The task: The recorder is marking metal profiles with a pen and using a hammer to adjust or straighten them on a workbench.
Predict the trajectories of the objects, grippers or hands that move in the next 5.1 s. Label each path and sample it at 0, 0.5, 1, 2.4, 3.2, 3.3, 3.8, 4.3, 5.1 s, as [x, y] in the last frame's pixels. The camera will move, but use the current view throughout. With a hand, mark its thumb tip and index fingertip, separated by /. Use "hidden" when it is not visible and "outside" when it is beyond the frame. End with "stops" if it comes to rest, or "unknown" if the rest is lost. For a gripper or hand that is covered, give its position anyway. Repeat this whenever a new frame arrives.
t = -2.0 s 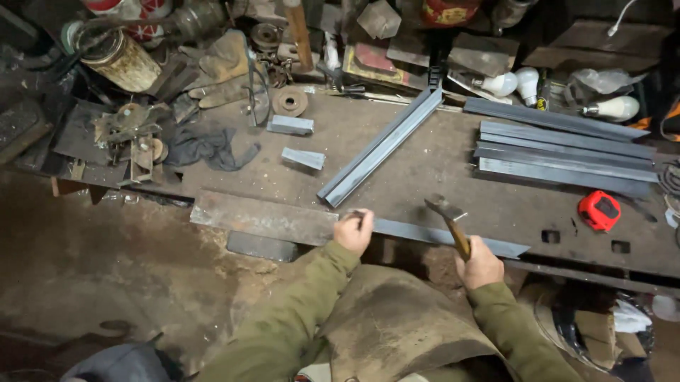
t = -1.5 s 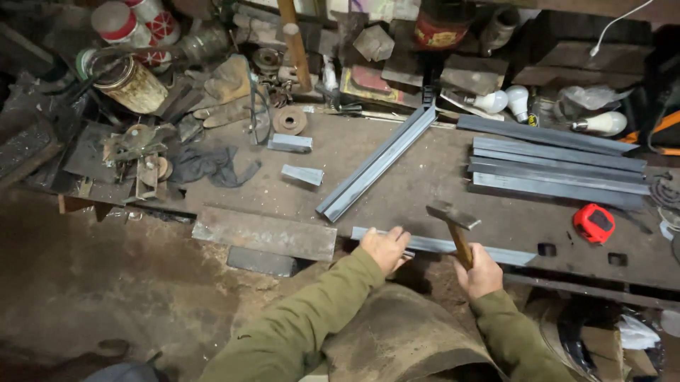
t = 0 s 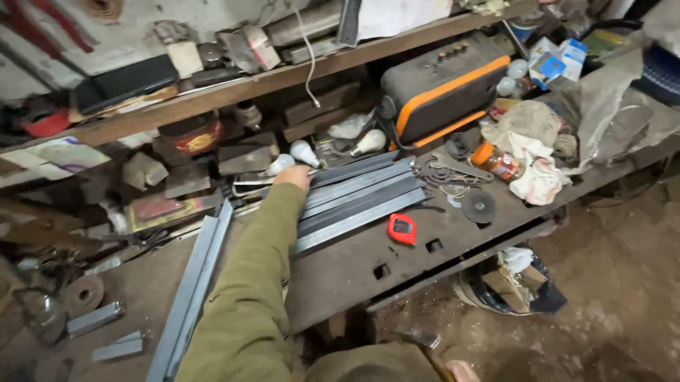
hammer with wooden handle: [420, 347] [428, 333] [368, 296] [372, 295] [384, 300] [389, 301] [415, 305] [416, 303] [408, 288]
grey steel angle profile with mitred end: [345, 171] [328, 222] [320, 309] [262, 308] [277, 312] [287, 287] [296, 314] [306, 302] [288, 314]
left hand: [312, 178]/[309, 174] [276, 240]/[273, 235] [278, 326]/[273, 322] [244, 321]/[279, 328] [282, 340]/[273, 335] [277, 343]/[268, 332] [265, 355]/[260, 337] [278, 331]/[274, 314] [264, 336]/[263, 317]
right hand: [450, 368]/[445, 362] [423, 349]/[434, 336] [358, 319]/[367, 298] [351, 316]/[361, 312] [364, 322]/[373, 318] [369, 321]/[378, 317] [395, 319]/[405, 318] [395, 315]/[405, 314] [392, 304]/[402, 303]

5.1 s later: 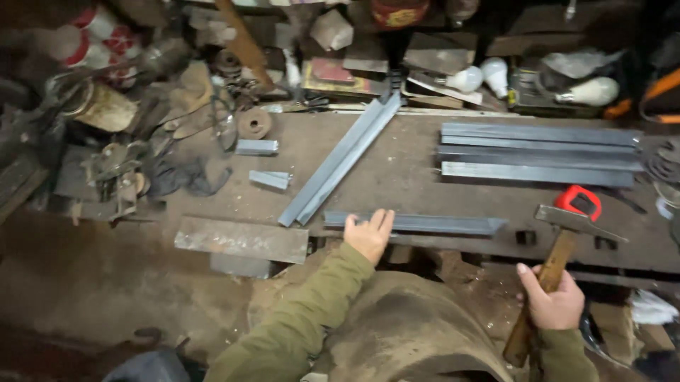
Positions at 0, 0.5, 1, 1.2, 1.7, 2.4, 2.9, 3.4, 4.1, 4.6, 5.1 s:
hammer with wooden handle: [554, 265] [558, 266] [571, 285] [572, 284] [576, 280] [575, 282] [554, 279] [508, 286] [491, 254] [495, 250] [505, 248]
thin pen-like metal punch: hidden hidden [378, 244] [376, 244] [372, 245] [376, 242] [394, 246] [414, 250] [407, 264] [380, 258] [346, 284]
grey steel angle profile with mitred end: [414, 223] [415, 219] [412, 249] [407, 247] [409, 246] [413, 232] [384, 197] [412, 226] [407, 250] [413, 247] [416, 244]
left hand: [383, 229]/[390, 213] [380, 228]/[389, 209] [389, 254]/[385, 264] [390, 252]/[387, 266] [389, 224]/[385, 257] [390, 258]/[382, 254] [385, 220]/[387, 228] [432, 241]/[430, 236] [422, 257]/[426, 257] [396, 252]/[396, 258] [349, 270]/[356, 287]
right hand: [524, 270]/[534, 275] [529, 270]/[537, 274] [542, 286]/[550, 290] [544, 284]/[552, 288] [547, 282]/[555, 286] [549, 285]/[557, 288] [528, 287]/[538, 289] [473, 305]/[497, 285] [479, 266]/[492, 257] [476, 266]/[494, 254] [475, 260]/[495, 252]

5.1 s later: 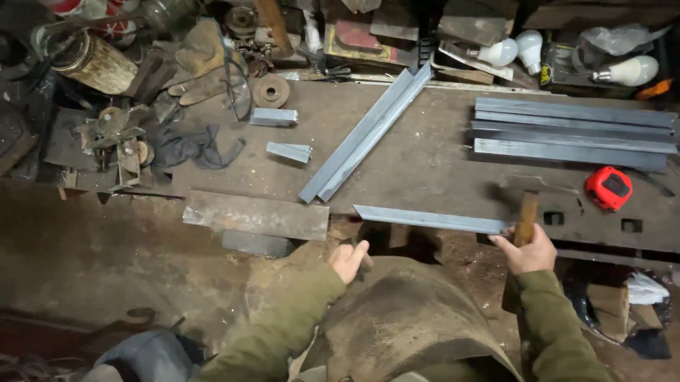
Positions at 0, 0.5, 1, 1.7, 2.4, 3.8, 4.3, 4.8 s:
hammer with wooden handle: [525, 226] [530, 216] [529, 219] [527, 216] [525, 216] [475, 269] [469, 260] [518, 227]
thin pen-like metal punch: [359, 258] [336, 218] [396, 215] [404, 207] [404, 207] [422, 222] [422, 214] [401, 202]
left hand: [363, 244]/[369, 261] [342, 211]/[353, 221] [407, 216]/[408, 215] [413, 209]/[412, 209] [412, 210]/[411, 209] [421, 228]/[422, 214] [419, 223]/[420, 217] [411, 205]/[413, 207]
right hand: [493, 237]/[514, 230] [500, 235]/[519, 227] [497, 238]/[518, 230] [495, 237]/[515, 228] [494, 236]/[513, 228] [470, 285]/[479, 259] [463, 279]/[473, 258] [483, 240]/[515, 241]

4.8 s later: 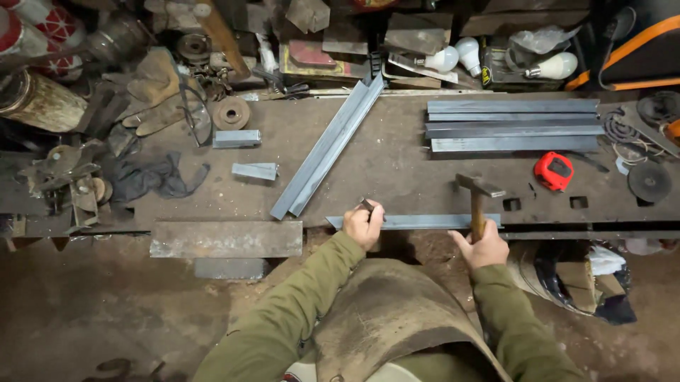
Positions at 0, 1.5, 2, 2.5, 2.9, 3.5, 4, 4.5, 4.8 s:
hammer with wooden handle: [478, 218] [514, 268] [515, 267] [513, 264] [505, 247] [487, 217] [498, 217] [529, 258] [529, 265]
thin pen-like metal punch: [369, 207] [414, 214] [435, 220] [438, 220] [424, 219] [401, 206] [438, 211] [441, 216] [443, 216]
grey steel angle profile with mitred end: [414, 222] [414, 222] [414, 222] [414, 222] [414, 222] [393, 222] stops
left hand: [378, 208]/[380, 211] [424, 215]/[422, 212] [437, 221]/[434, 218] [434, 227]/[436, 217] [429, 220]/[433, 213] [415, 206]/[415, 207] [449, 212]/[447, 211] [453, 217]/[451, 214] [454, 218]/[452, 215]
right hand: [449, 234]/[477, 231] [496, 278]/[506, 276] [510, 281]/[513, 268] [506, 282]/[512, 252] [489, 264]/[501, 247] [465, 233]/[486, 225] [466, 234]/[491, 229] [501, 269]/[520, 266] [504, 276]/[519, 271]

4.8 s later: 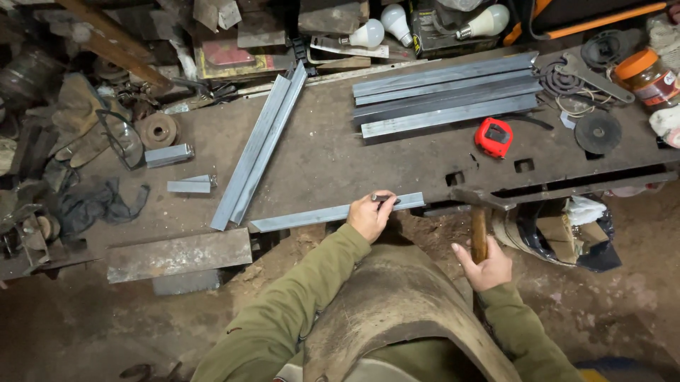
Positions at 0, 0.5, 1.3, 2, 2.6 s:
hammer with wooden handle: [479, 233] [466, 251] [464, 223] [438, 212] [442, 265]
thin pen-like metal punch: [382, 198] [402, 207] [391, 205] [321, 232] hidden
grey steel angle profile with mitred end: [337, 213] [337, 213] [337, 213] [342, 226] [286, 167]
left hand: [393, 198]/[392, 195] [403, 207]/[400, 201] [400, 204]/[399, 197] [339, 223]/[347, 236] [295, 182]/[288, 182]
right hand: [454, 248]/[472, 240] [463, 265]/[469, 241] [441, 236]/[460, 221] [420, 233]/[432, 220] [426, 277]/[444, 259]

